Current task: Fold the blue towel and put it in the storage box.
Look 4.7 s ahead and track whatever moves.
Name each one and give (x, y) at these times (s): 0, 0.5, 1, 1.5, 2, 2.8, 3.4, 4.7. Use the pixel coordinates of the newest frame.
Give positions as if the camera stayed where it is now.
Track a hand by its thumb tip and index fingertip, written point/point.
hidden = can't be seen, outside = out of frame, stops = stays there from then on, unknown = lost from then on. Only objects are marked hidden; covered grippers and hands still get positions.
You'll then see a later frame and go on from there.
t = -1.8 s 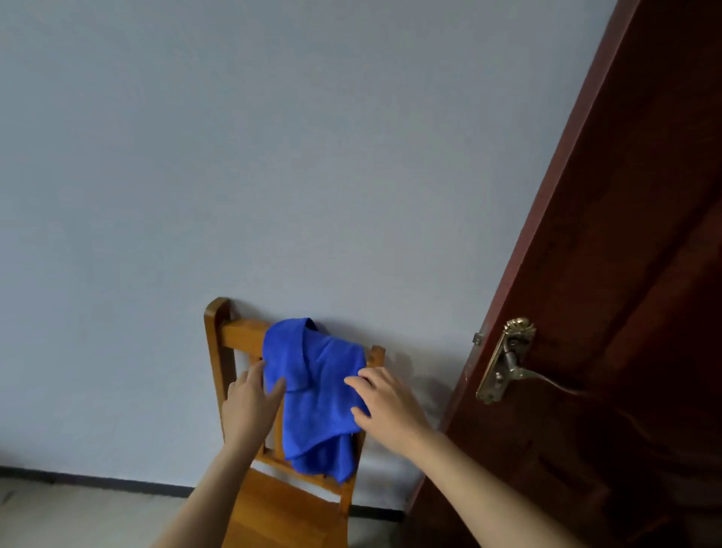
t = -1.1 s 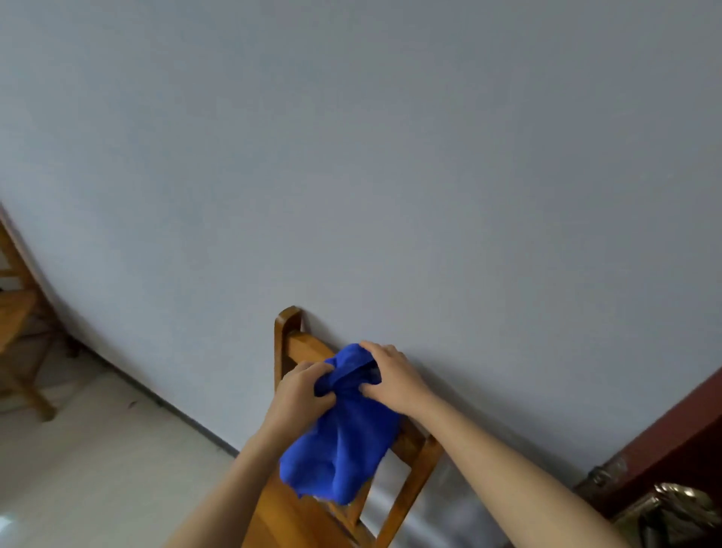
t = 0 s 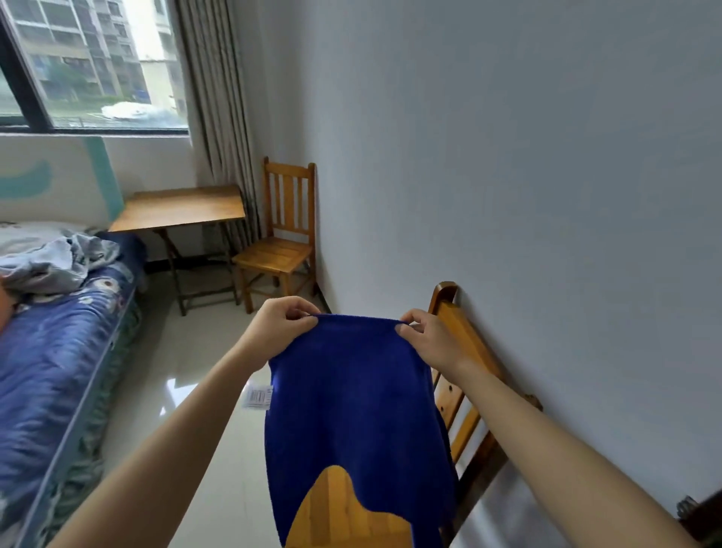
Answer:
blue towel: (355, 412) (342, 384) (244, 402) (270, 384) (258, 379) (286, 363) (303, 278) (350, 495)
left hand: (315, 317)/(323, 315) (274, 318)/(282, 317) (286, 282)/(302, 281) (280, 329)/(289, 329) (289, 301)/(287, 306) (244, 332)/(248, 332) (237, 185)/(239, 187) (262, 443)/(269, 447)
right hand: (394, 321)/(391, 327) (393, 287)/(386, 293) (291, 312)/(285, 312) (293, 274)/(279, 276) (318, 282)/(310, 284) (370, 292)/(367, 298) (403, 185)/(408, 197) (430, 430)/(433, 438)

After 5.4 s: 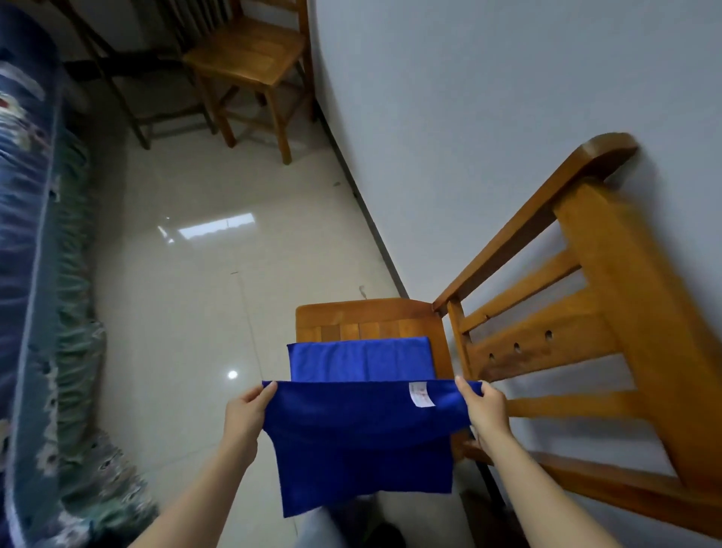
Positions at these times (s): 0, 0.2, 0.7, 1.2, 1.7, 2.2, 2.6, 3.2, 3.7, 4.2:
blue towel: (363, 429) (360, 410) (362, 399) (363, 406) (347, 347) (335, 273) (336, 280) (350, 367) (353, 380) (353, 375)
left hand: (276, 384)/(283, 387) (280, 360)/(283, 362) (288, 346)/(289, 348) (290, 355)/(291, 349) (259, 328)/(257, 321) (234, 276)/(237, 269) (229, 242)/(232, 235) (261, 403)/(272, 393) (268, 381)/(275, 376) (297, 364)/(276, 354)
right hand: (456, 377)/(459, 391) (432, 362)/(434, 373) (413, 335)/(423, 346) (418, 346)/(423, 337) (430, 300)/(430, 290) (433, 253)/(439, 249) (441, 226)/(441, 222) (438, 380)/(436, 382) (432, 359)/(430, 358) (413, 357)/(417, 351)

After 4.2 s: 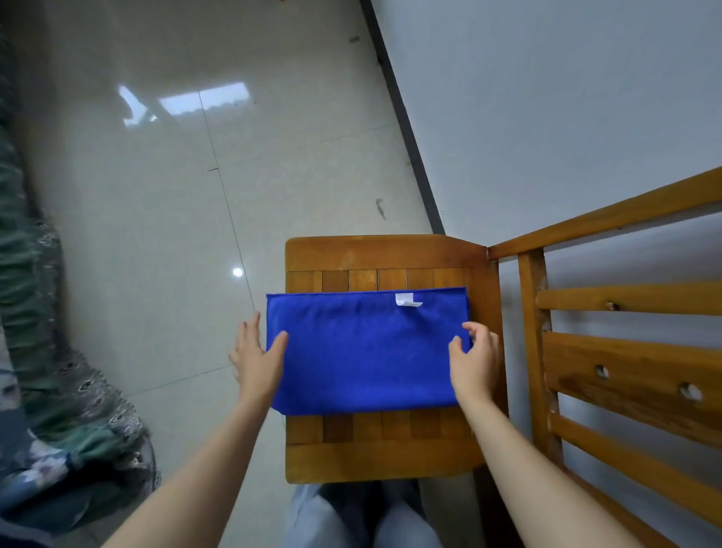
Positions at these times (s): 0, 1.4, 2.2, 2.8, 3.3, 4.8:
blue towel: (368, 351) (391, 353) (416, 366) (402, 353) (362, 353) (355, 350)
left hand: (285, 330)/(256, 310) (322, 419)/(321, 377) (440, 316)/(440, 274) (418, 360)/(439, 324) (291, 372)/(293, 353) (345, 347)/(333, 310)
right hand: (458, 332)/(464, 321) (483, 363)/(495, 367) (484, 384)/(489, 373) (458, 376)/(468, 373) (350, 385)/(352, 377) (375, 358)/(379, 317)

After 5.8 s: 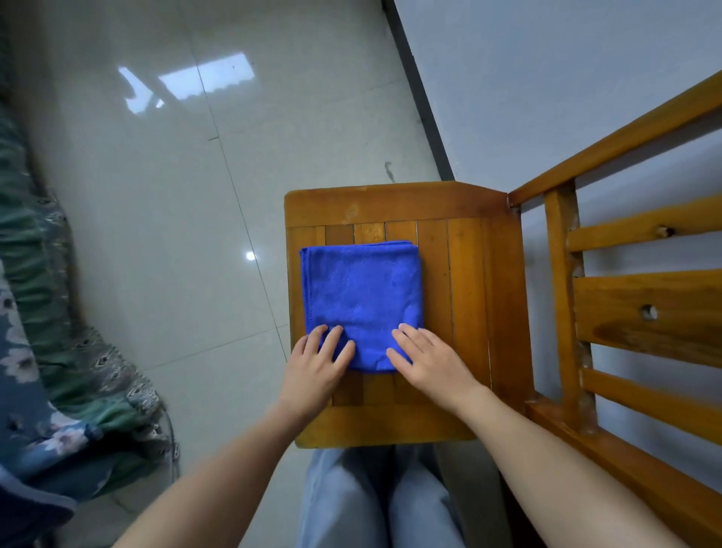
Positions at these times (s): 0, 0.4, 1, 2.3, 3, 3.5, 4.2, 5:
blue towel: (362, 306) (432, 325) hidden hidden hidden hidden hidden hidden
left hand: (333, 356)/(346, 339) (352, 369)/(379, 320) unknown
right hand: (406, 351)/(395, 346) (484, 334)/(471, 318) unknown

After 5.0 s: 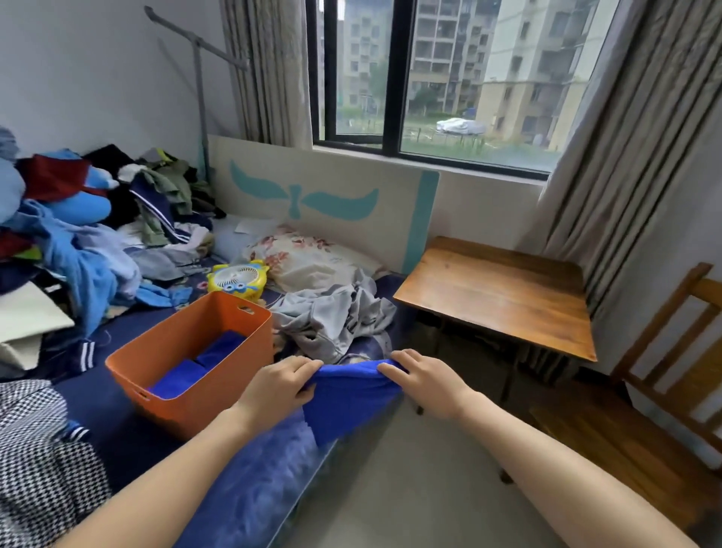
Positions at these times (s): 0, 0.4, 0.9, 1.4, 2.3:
blue towel: (347, 398) (327, 366) (264, 298) (228, 295) (226, 338)
left hand: (309, 383)/(320, 364) (295, 369)/(301, 344) (241, 295)/(241, 286) (202, 287)/(205, 287) (229, 368)/(226, 357)
right hand: (411, 380)/(383, 362) (370, 342)/(351, 332) (305, 290)/(283, 273) (260, 285)/(240, 276) (247, 327)/(245, 334)

